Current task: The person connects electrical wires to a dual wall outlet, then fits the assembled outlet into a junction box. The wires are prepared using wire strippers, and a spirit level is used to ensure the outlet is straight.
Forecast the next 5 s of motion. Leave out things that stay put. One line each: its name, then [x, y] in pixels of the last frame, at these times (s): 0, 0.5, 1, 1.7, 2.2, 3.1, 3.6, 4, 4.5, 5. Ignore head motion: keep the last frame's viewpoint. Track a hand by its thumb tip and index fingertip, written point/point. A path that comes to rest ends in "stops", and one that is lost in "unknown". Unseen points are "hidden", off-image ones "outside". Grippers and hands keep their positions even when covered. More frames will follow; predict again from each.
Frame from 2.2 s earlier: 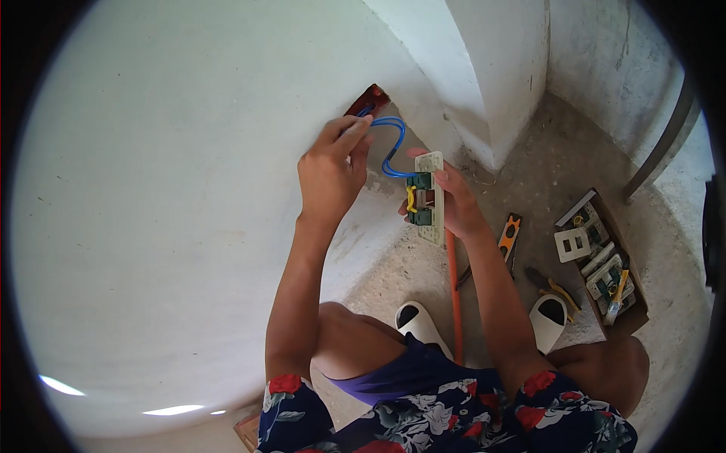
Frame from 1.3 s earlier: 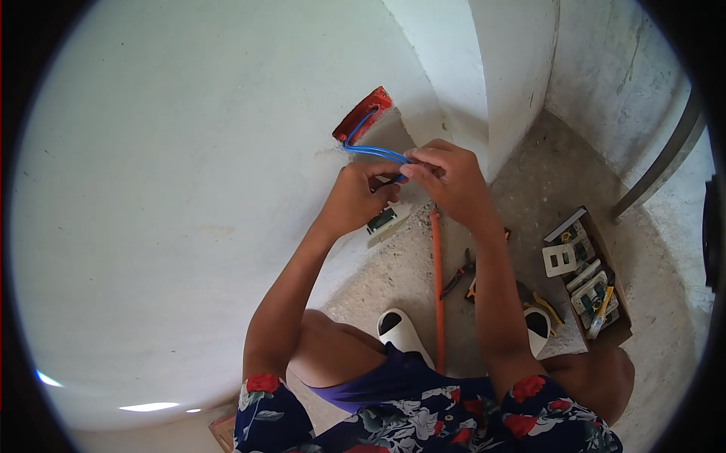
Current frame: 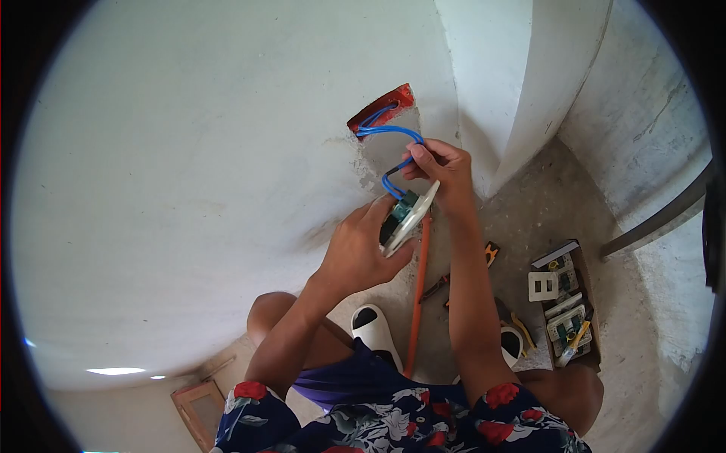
white dual wall outlet: [408, 219] [422, 188] [431, 187] [395, 179] [413, 173] [437, 170] [433, 170] stops
blue electrical wires: [397, 131] [403, 105] [420, 105] [406, 123] [406, 123] [408, 118] [408, 117] [404, 117] [403, 115] [408, 119]
left hand: [410, 243]/[394, 198] [350, 155]/[357, 136] [364, 114]/[379, 102] [382, 111]/[403, 98] [391, 103]/[384, 102] [390, 102]/[387, 95] [393, 135]/[389, 125] [384, 123]/[404, 122] [388, 134]/[398, 135] [352, 150]/[381, 96]
right hand: [407, 148]/[404, 151] [413, 109]/[416, 111] [425, 112]/[423, 95] [400, 108]/[407, 116] [405, 152]/[428, 116] [468, 121]/[427, 122] [460, 122]/[424, 127] [452, 120]/[422, 130] [447, 113]/[420, 125] [447, 116]/[418, 125]

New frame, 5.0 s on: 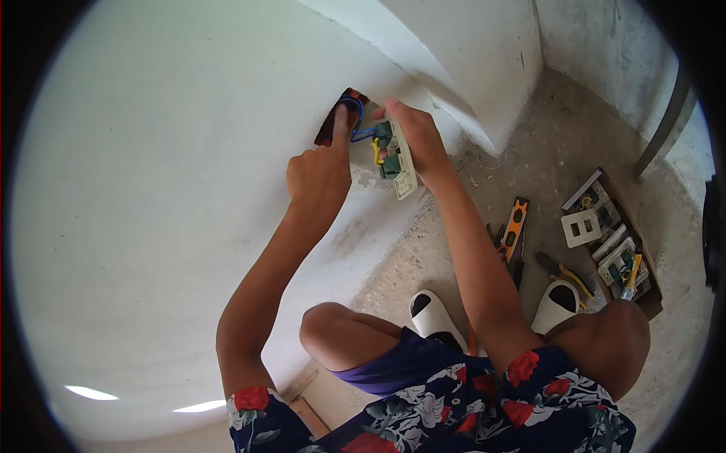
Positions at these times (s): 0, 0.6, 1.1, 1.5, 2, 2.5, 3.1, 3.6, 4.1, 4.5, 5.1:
white dual wall outlet: [396, 154] [392, 152] [390, 154] [390, 145] [367, 145] [374, 146] [374, 154] [370, 160] [373, 163] [373, 157] [374, 156]
blue electrical wires: [358, 118] [365, 115] [362, 117] [356, 116] [346, 120] [343, 125] [344, 126] [340, 117] [340, 129] [339, 127] [338, 134]
left hand: [331, 161]/[334, 107] [340, 179]/[317, 135] [333, 173]/[337, 119] [328, 154]/[335, 101] [328, 152]/[335, 148] [330, 130]/[354, 119] [329, 135]/[346, 125] [326, 138]/[345, 125] stops
right hand: [389, 100]/[374, 118] [388, 98]/[376, 128] [386, 100]/[369, 122] [392, 94]/[370, 114] [368, 92]/[366, 121] [362, 96]/[359, 117] [367, 91]/[362, 113] [380, 97]/[357, 100] [374, 99]/[351, 103] [363, 100]/[353, 107] [368, 102]/[352, 105]

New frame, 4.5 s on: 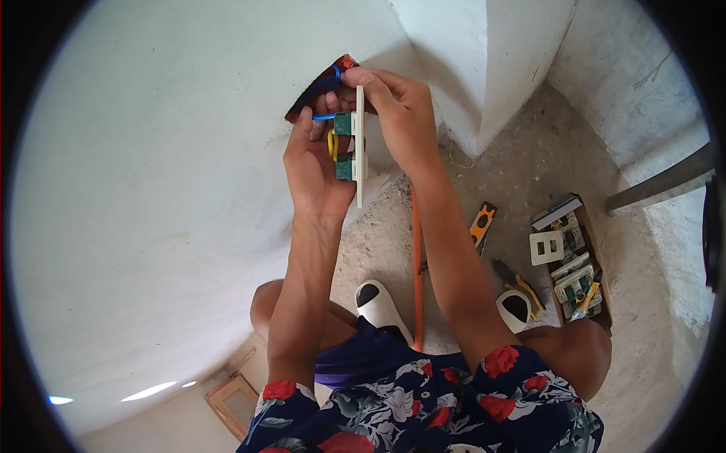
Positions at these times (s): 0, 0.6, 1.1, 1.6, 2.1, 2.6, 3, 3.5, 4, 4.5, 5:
white dual wall outlet: [356, 146] [357, 146] [352, 149] [356, 138] [344, 133] [342, 122] [357, 122] [345, 123] [328, 114] [360, 124] [364, 134]
blue electrical wires: [326, 104] [323, 113] [321, 115] [326, 92] [302, 94] [302, 94] [302, 94] [302, 94] [302, 94] [302, 94] [332, 105]
left hand: [302, 111]/[326, 97] [296, 116]/[327, 96] [298, 116]/[331, 99] [300, 113]/[327, 95] [295, 124]/[330, 106] [350, 156]/[311, 127] [305, 136]/[327, 124] [292, 137]/[327, 127] [318, 147]/[292, 126] [314, 145]/[305, 117] [316, 121]/[317, 111]
right hand: [364, 74]/[345, 79] [370, 79]/[345, 76] [360, 89]/[340, 85] [323, 117]/[337, 88] [354, 72]/[354, 76] [344, 72]/[353, 67] [352, 78]/[356, 64] [340, 83]/[355, 67] [329, 75]/[361, 66] [363, 83]/[368, 67] [362, 95]/[361, 77]

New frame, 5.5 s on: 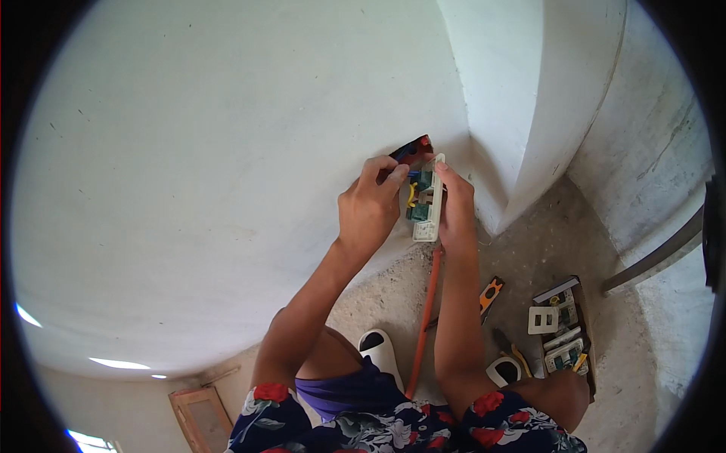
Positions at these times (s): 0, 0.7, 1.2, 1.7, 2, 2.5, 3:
white dual wall outlet: [428, 198] [430, 198] [423, 194] [409, 177] [402, 172] [405, 160] [407, 161]
blue electrical wires: [412, 174] [409, 173] [403, 163] [398, 154] hidden hidden hidden
left hand: [390, 180]/[401, 165] [392, 183]/[403, 168] [390, 181]/[400, 165] [394, 208]/[386, 193] [380, 193]/[376, 181] [383, 182]/[378, 172] [373, 183]/[370, 173]
right hand: [439, 163]/[423, 157] [437, 158]/[420, 167] [433, 156]/[418, 164] [421, 141]/[427, 149] [416, 145]/[430, 158] [418, 136]/[450, 140] [382, 199]/[440, 125]

